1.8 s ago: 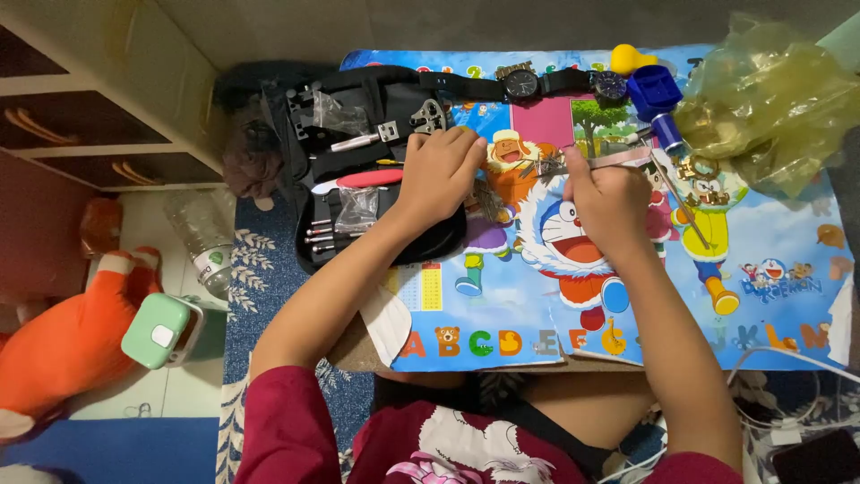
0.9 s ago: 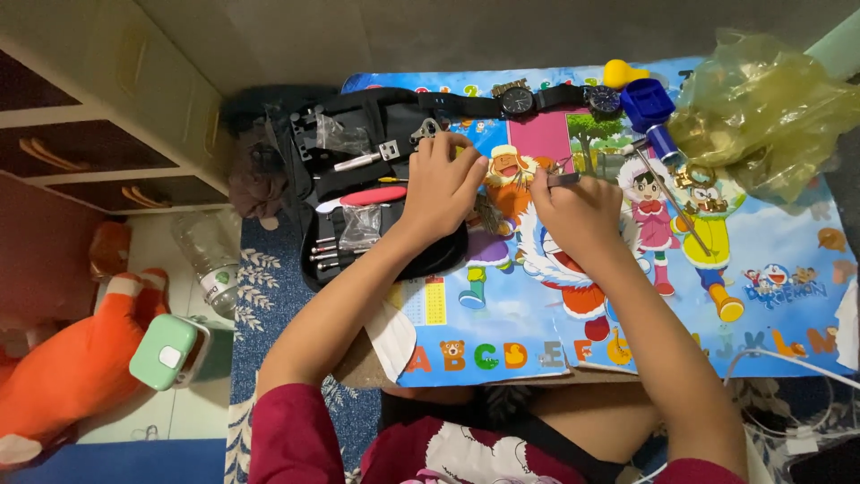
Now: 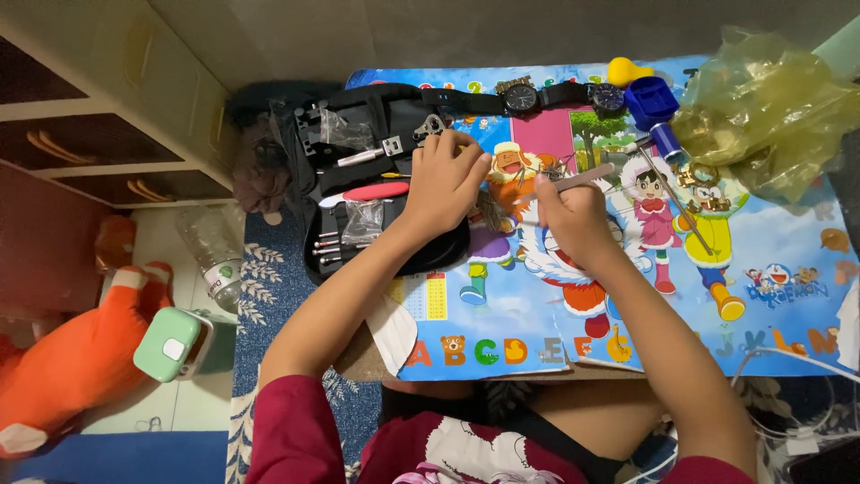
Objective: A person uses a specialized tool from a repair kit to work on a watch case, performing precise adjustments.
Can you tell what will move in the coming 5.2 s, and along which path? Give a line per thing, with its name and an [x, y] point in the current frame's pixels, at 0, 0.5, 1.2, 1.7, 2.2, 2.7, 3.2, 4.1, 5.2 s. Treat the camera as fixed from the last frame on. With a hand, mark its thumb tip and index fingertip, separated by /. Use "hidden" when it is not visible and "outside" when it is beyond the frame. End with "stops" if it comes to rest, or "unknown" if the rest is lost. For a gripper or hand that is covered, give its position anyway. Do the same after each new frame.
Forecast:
metal tweezers: [570, 181] [567, 182] [548, 186] [562, 204] [559, 194] [566, 197] [558, 189] [579, 184] [594, 172]
left hand: [489, 154]/[477, 175] [513, 197]/[489, 174] [486, 173]/[485, 156] [488, 172]/[483, 154] [484, 154]/[482, 157] [486, 155]/[482, 160] [494, 162]/[483, 159] [489, 160]/[482, 167] [494, 162]/[484, 169]
right hand: [542, 177]/[544, 229] [550, 170]/[563, 209] [533, 172]/[556, 213] [532, 184]/[560, 230] [539, 180]/[569, 221] [539, 187]/[566, 218] [533, 179]/[557, 218] [560, 174]/[581, 216] [568, 168]/[594, 211]

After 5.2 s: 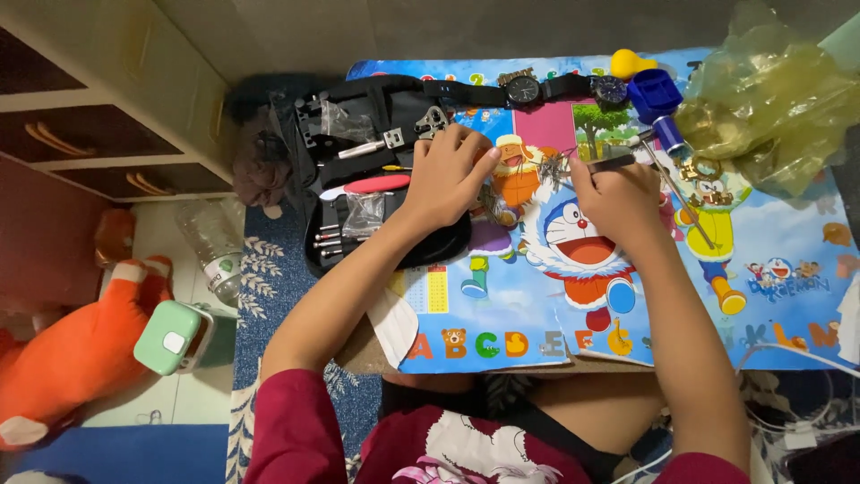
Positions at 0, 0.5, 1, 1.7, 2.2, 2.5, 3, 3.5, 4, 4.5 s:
metal tweezers: [598, 164] [590, 174] [567, 173] [542, 180] [564, 166] [558, 190] [571, 167] [553, 177] [569, 178] [558, 163]
right hand: [572, 160]/[598, 203] [550, 174]/[566, 224] [542, 164]/[558, 216] [534, 169]/[554, 210] [568, 156]/[556, 205] [537, 180]/[533, 228] [555, 156]/[553, 201] [535, 164]/[558, 204] [551, 163]/[555, 221] [537, 148]/[541, 198]

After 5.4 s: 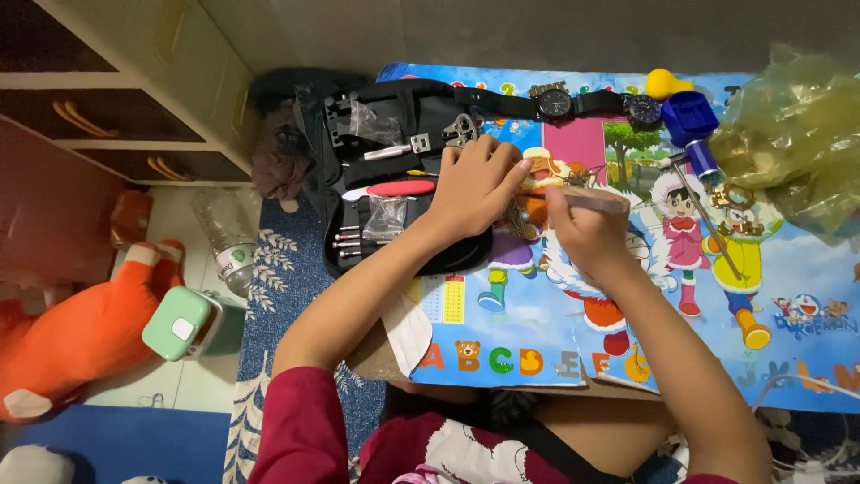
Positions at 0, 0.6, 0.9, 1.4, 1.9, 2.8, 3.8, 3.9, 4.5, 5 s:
metal tweezers: [575, 199] [655, 180] [641, 176] [641, 179] [629, 179] [624, 179] [620, 180] [626, 180] [592, 224] [592, 221]
small clear plastic container of watch pins: [517, 219] [517, 219] [517, 219] [521, 219] [525, 217] [532, 227] [553, 245] [552, 246] [555, 239] [553, 236]
left hand: [528, 163]/[516, 169] [529, 165]/[516, 171] [540, 184]/[506, 181] [498, 230]/[529, 202] [540, 230]/[516, 197] [525, 243]/[537, 175] [555, 237]/[556, 202] [554, 238]/[556, 204] [543, 246]/[557, 207] [540, 247]/[555, 205]
right hand: [549, 182]/[562, 230] [633, 174]/[638, 209] [627, 169]/[632, 210] [621, 169]/[642, 209] [612, 164]/[631, 208] [606, 165]/[624, 206] [604, 164]/[625, 204] [606, 162]/[627, 204] [561, 231]/[603, 256] [561, 217]/[607, 247]

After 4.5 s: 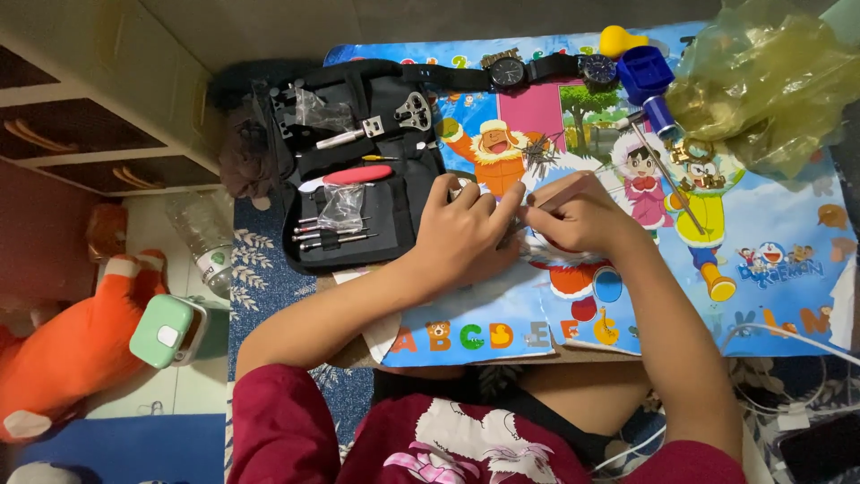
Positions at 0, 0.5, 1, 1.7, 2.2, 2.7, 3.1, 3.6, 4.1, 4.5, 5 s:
metal tweezers: [556, 198] [557, 195] [557, 200] [571, 182] [569, 189] [568, 182] [581, 170] [571, 174] [582, 169] [571, 208] [542, 210]
small clear plastic container of watch pins: [517, 218] [516, 215] [515, 222] [513, 233] [506, 229] [506, 229] [503, 228] [500, 220] [490, 194] [486, 192] [483, 193]
left hand: [511, 224]/[520, 183] [508, 224]/[518, 181] [500, 225]/[518, 183] [526, 241]/[516, 194] [521, 239]/[515, 183] [510, 246]/[515, 181] [505, 240]/[515, 184] [506, 229]/[507, 175] [501, 202]/[482, 149] [482, 201]/[487, 157] [442, 175]/[465, 167]
right hand: [525, 207]/[569, 231] [525, 193]/[573, 221] [525, 210]/[569, 227] [546, 173]/[580, 209] [541, 184]/[584, 208] [543, 170]/[585, 210] [556, 162]/[588, 209] [550, 166]/[576, 216] [548, 161]/[579, 214] [536, 186]/[576, 224] [509, 202]/[546, 218]

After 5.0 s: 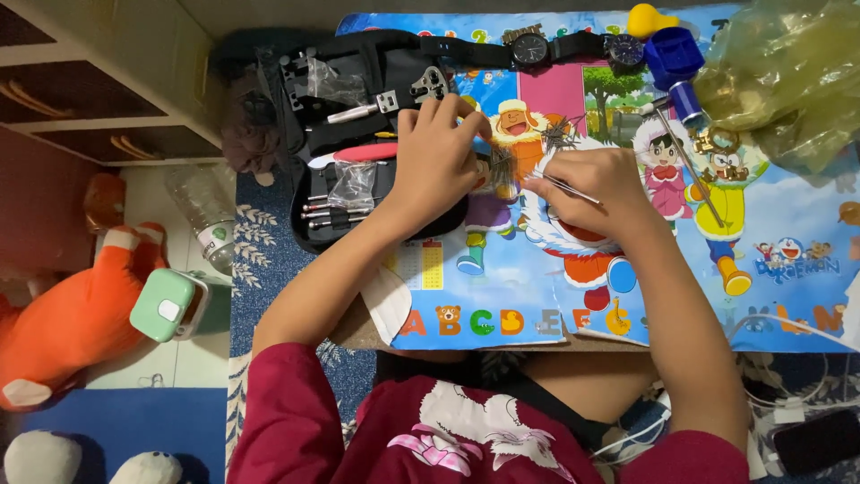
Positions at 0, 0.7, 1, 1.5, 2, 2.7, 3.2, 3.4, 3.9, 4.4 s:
metal tweezers: [560, 186] [558, 182] [558, 177] [573, 176] [558, 205] [593, 162] [609, 159] [605, 162] [591, 164] [613, 163]
left hand: [457, 147]/[481, 138] [471, 169]/[497, 131] [475, 169]/[495, 126] [478, 164]/[494, 121] [471, 158]/[491, 120] [473, 161]/[492, 120] [475, 161]/[489, 122] [475, 159]/[490, 126] stops
right hand: [525, 177]/[563, 194] [525, 171]/[561, 194] [530, 163]/[560, 195] [546, 152]/[581, 201] [526, 197]/[573, 216] [552, 157]/[578, 203] [577, 136]/[608, 183] [579, 138]/[609, 179] [571, 140]/[604, 182] [587, 134]/[614, 186]

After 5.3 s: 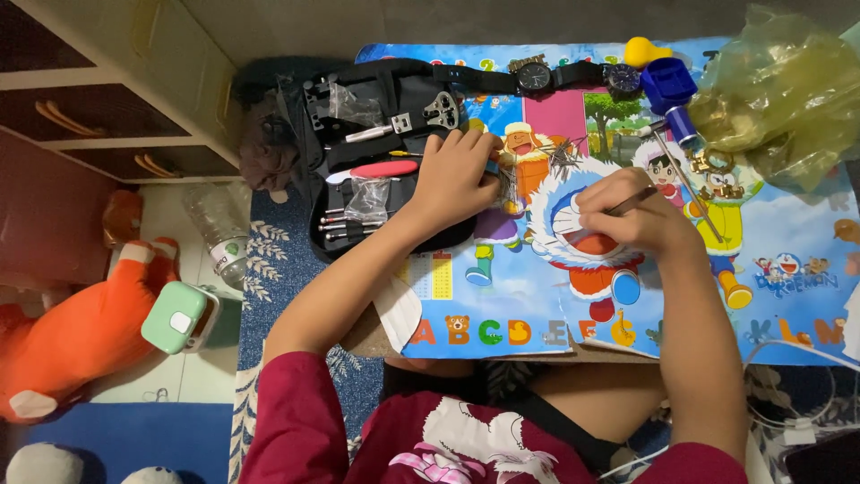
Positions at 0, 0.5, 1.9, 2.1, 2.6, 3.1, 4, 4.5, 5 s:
metal tweezers: [614, 210] [608, 221] [580, 186] [581, 184] [581, 161] [553, 160] [578, 168] [618, 151] [625, 148]
small clear plastic container of watch pins: [505, 181] [505, 181] [509, 184] [507, 188] [515, 194] hidden hidden hidden [509, 203]
left hand: [483, 178]/[497, 153] [487, 177]/[494, 147] [501, 168]/[504, 153] [530, 186]/[532, 168] [528, 158]/[525, 156] [468, 121]/[480, 115] [483, 131]/[494, 125] [485, 133]/[495, 128] [513, 226]/[507, 165]
right hand: [582, 218]/[610, 233] [588, 228]/[612, 232] [551, 181]/[571, 207] [547, 174]/[563, 203] [544, 161]/[538, 164] [536, 154]/[551, 162] [547, 171]/[556, 196] [595, 155]/[608, 179] [601, 152]/[614, 183]

